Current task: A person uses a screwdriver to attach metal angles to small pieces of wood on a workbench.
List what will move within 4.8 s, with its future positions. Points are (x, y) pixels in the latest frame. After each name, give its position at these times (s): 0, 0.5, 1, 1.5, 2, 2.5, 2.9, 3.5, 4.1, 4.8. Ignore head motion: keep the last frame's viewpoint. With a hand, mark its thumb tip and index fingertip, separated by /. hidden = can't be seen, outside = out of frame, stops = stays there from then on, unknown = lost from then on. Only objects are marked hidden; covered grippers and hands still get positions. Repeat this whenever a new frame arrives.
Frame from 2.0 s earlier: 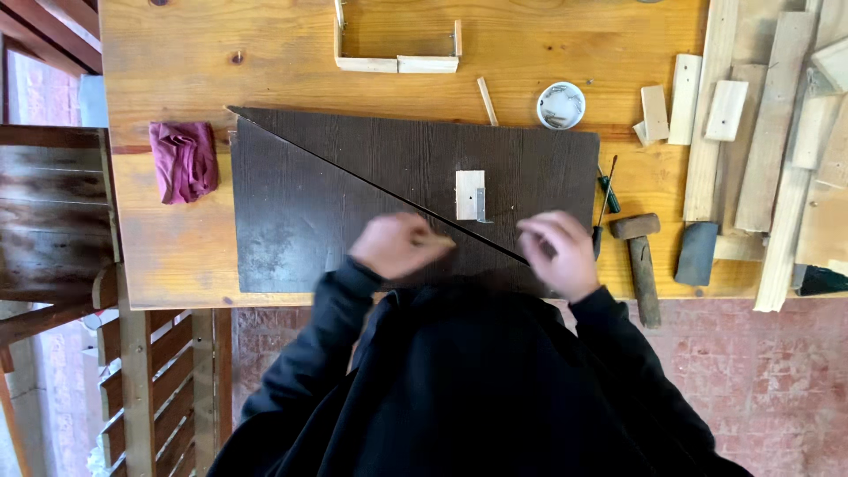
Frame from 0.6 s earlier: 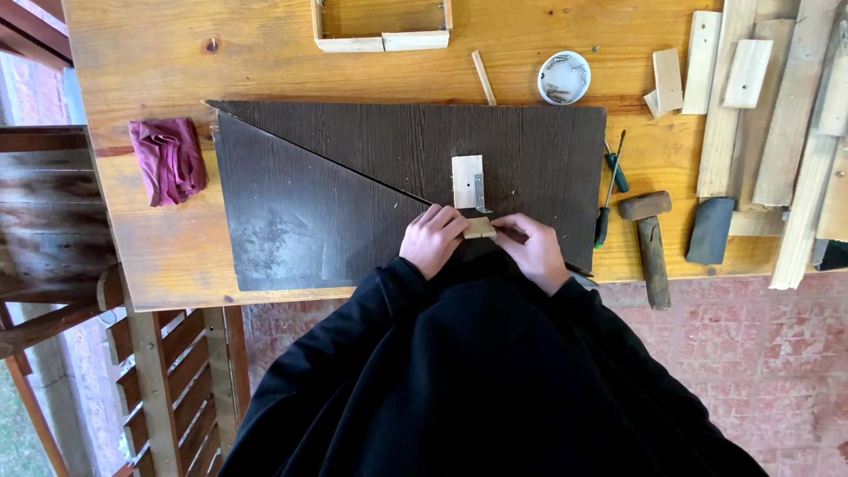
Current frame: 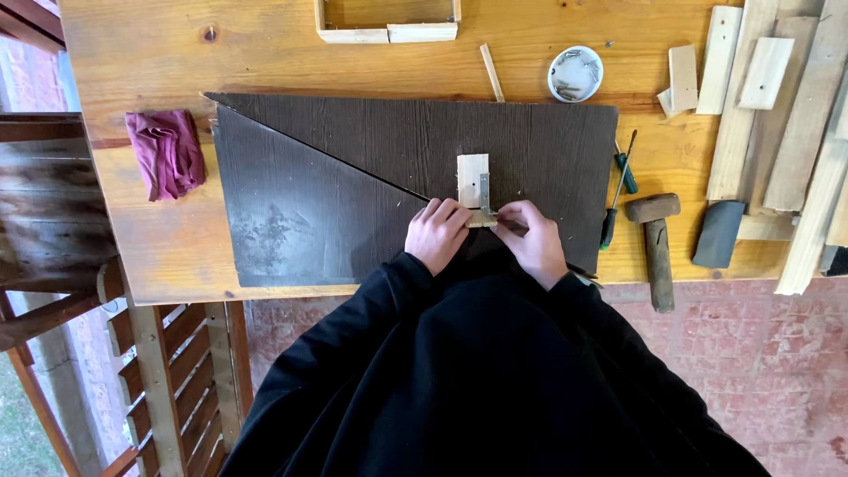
small square wood piece: (481, 220) (481, 219) (479, 220) (464, 220) (477, 238) (476, 242) (475, 239) (477, 239) (470, 235) (459, 221)
metal angle bracket: (485, 193) (485, 193) (490, 204) (477, 228) (504, 235) (493, 247) (493, 247) (494, 246) (490, 237) (482, 223)
left hand: (468, 224)/(466, 219) (465, 223)/(465, 218) (457, 216)/(462, 204) (479, 232)/(473, 203) (478, 238)/(482, 212) (486, 241)/(491, 211) (483, 249)/(490, 203) (484, 249)/(491, 203) (483, 252)/(484, 198) (475, 234)/(467, 214)
right hand: (496, 227)/(500, 211) (494, 225)/(493, 210) (501, 228)/(494, 223) (499, 236)/(489, 233) (520, 216)/(513, 208) (499, 224)/(498, 222) (500, 226)/(500, 222) (503, 222)/(503, 220) (510, 225)/(506, 214) (495, 220)/(484, 205)

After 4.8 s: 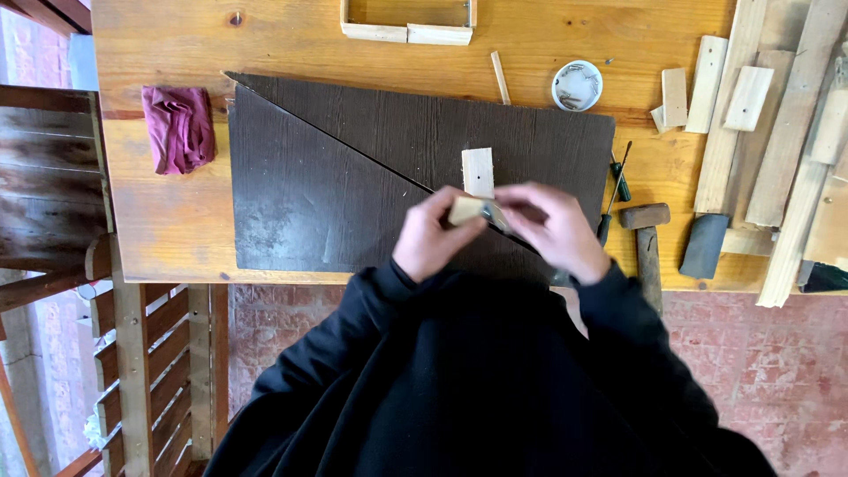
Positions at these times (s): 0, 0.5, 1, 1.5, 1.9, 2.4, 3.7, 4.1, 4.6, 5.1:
small square wood piece: (468, 211) (420, 203) (446, 212) (446, 204) (466, 211) (476, 247) (455, 218) (463, 229) (474, 252) (477, 247)
rectangular wood piece with hole: (477, 174) (477, 179) (476, 198) (485, 200) (499, 221) (509, 251) (520, 225) (516, 242) (510, 246) (516, 254)
metal angle bracket: (489, 213) (440, 204) (475, 220) (479, 207) (489, 220) (496, 241) (482, 232) (495, 241) (498, 238) (502, 237)
left hand: (482, 224)/(475, 205) (435, 212)/(425, 202) (461, 219)/(452, 208) (457, 211)/(450, 201) (464, 213)/(463, 206) (481, 238)/(477, 232) (452, 225)/(459, 212) (461, 227)/(469, 221) (475, 241)/(478, 231) (483, 237)/(480, 233)
right hand: (503, 208)/(494, 193) (480, 204)/(486, 155) (499, 213)/(488, 199) (503, 242)/(497, 203) (523, 235)/(512, 224) (521, 277)/(506, 207) (525, 222)/(494, 199) (526, 238)/(503, 208) (510, 268)/(500, 214) (515, 270)/(505, 222)

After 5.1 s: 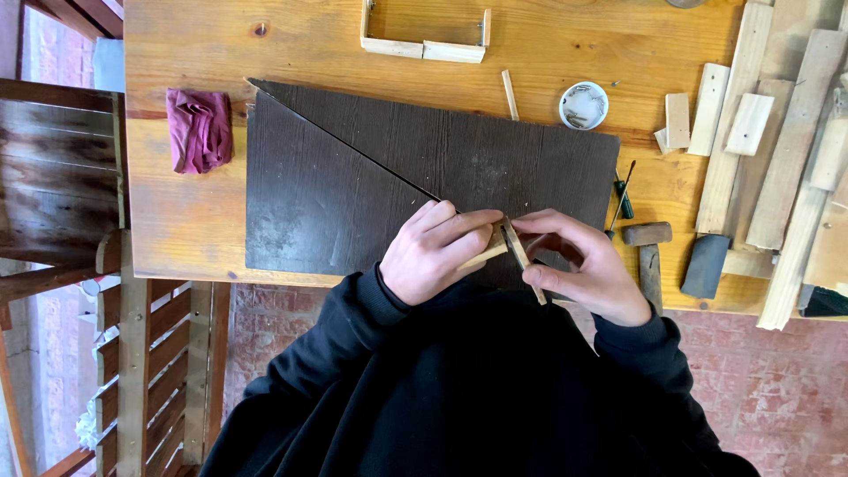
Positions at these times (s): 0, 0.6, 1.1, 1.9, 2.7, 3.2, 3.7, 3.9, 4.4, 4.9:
small square wood piece: (486, 250) (465, 220) (465, 209) (474, 207) (477, 208) (477, 208) (475, 209) (455, 203) (424, 197) (452, 216)
rectangular wood piece with hole: (523, 260) (514, 238) (511, 206) (517, 200) (519, 201) (526, 205) (523, 206) (516, 192) (504, 190) (503, 188)
metal angle bracket: (511, 241) (493, 232) (502, 218) (510, 214) (513, 213) (513, 215) (512, 215) (493, 203) (454, 204) (479, 227)
left hand: (492, 240)/(490, 237) (469, 230)/(464, 221) (477, 223)/(462, 216) (486, 225)/(474, 217) (487, 224)/(474, 217) (487, 223)/(473, 214) (487, 224)/(473, 213) (467, 217)/(455, 206) (437, 211)/(427, 199) (458, 226)/(450, 217)
right hand: (522, 275)/(514, 228) (533, 253)/(496, 221) (496, 226)/(497, 199) (502, 218)/(510, 198) (504, 214)/(515, 195) (505, 218)/(519, 192) (504, 213)/(517, 201) (530, 191)/(516, 189) (525, 210)/(535, 205) (500, 205)/(500, 200)

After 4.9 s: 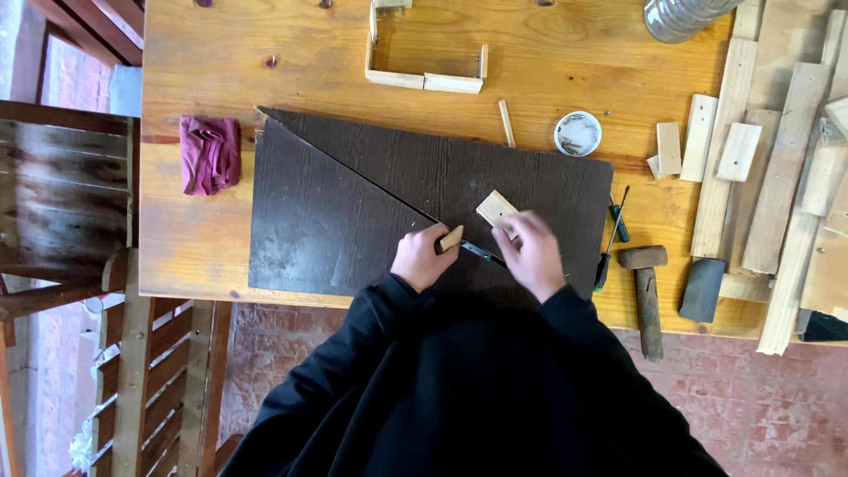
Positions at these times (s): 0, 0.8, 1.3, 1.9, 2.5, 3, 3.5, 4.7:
small square wood piece: (450, 238) (433, 230) (432, 230) (451, 236) (385, 206) stops
rectangular wood piece with hole: (498, 212) (515, 222) (506, 215) (502, 218) (502, 218) (496, 222) (496, 212) (501, 217)
metal angle bracket: (476, 249) (461, 238) (458, 238) (475, 249) (522, 222) (522, 215) (538, 216) (496, 227)
left hand: (455, 249)/(448, 240) (443, 243)/(432, 237) (439, 243)/(430, 235) (456, 245)/(450, 239) (395, 209)/(390, 187) (493, 245)/(483, 203) (490, 235)/(481, 200) (494, 216)/(497, 214)
right hand: (496, 228)/(496, 224) (538, 227)/(513, 219) (499, 231)/(518, 216) (483, 254)/(484, 255) (519, 240)/(525, 223) (521, 223)/(522, 218) (535, 227)/(535, 222) (495, 235)/(500, 219)

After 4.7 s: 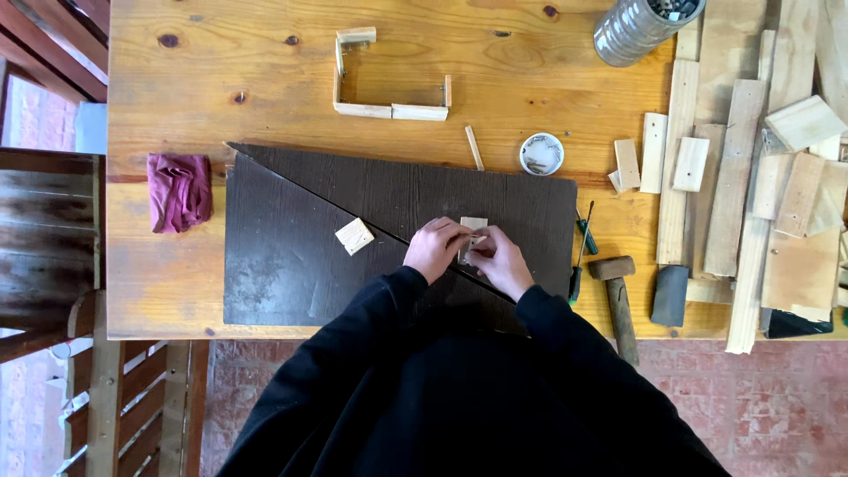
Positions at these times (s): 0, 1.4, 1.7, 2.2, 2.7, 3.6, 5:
small square wood piece: (354, 236) (388, 228) (432, 223) (448, 226) (451, 227) (453, 229) (462, 228)
metal angle bracket: (469, 248) (468, 248) (462, 250) (462, 244) (463, 244) (464, 245) (453, 242)
left hand: (466, 237)/(469, 235) (390, 233)/(376, 212) (425, 225)/(420, 218) (444, 235)/(439, 224) (442, 236)/(444, 216) (446, 237)/(447, 216) (448, 234)/(451, 216)
right hand: (469, 256)/(473, 239) (471, 247)/(472, 233) (465, 253)/(464, 238) (465, 256)/(465, 237) (467, 252)/(466, 242) (464, 250)/(466, 245) (456, 250)/(457, 247)

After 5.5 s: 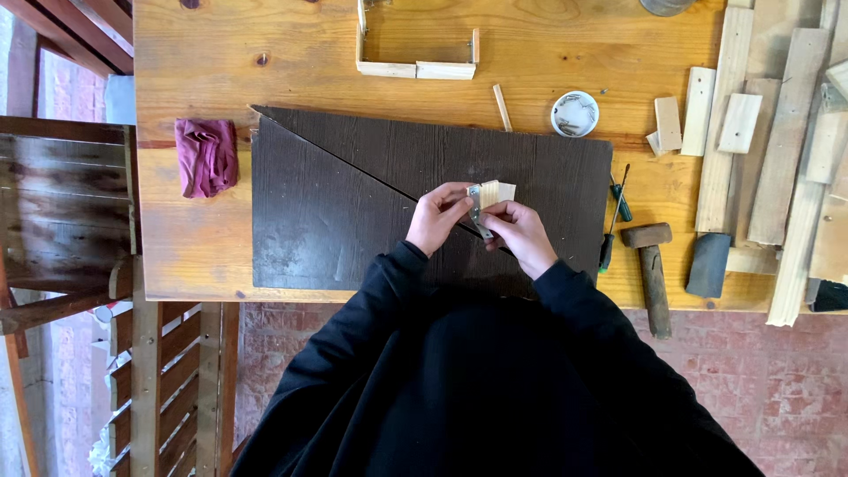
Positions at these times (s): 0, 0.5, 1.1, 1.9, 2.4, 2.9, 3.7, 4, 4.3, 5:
small square wood piece: (486, 195) (483, 194) (517, 176) (508, 184) (521, 172) (540, 158) stops
metal angle bracket: (477, 209) (472, 210) (504, 189) (491, 202) (492, 210) (493, 203) (493, 204) (494, 203) (495, 201) (491, 193)
left hand: (474, 199)/(477, 184) (468, 198)/(472, 183) (501, 175)/(510, 164) (495, 186)/(505, 177) (489, 208)/(486, 195) (488, 206)/(489, 193) (488, 213)/(490, 196) (489, 211)/(492, 193) stops
right hand: (480, 218)/(481, 215) (476, 217)/(478, 215) (513, 203)/(531, 187) (498, 192)/(503, 180) (513, 179)/(523, 170) (500, 193)/(497, 184) (496, 189)/(498, 186) (497, 188)/(499, 184) (497, 189)/(499, 185) (622, 229)/(622, 223)

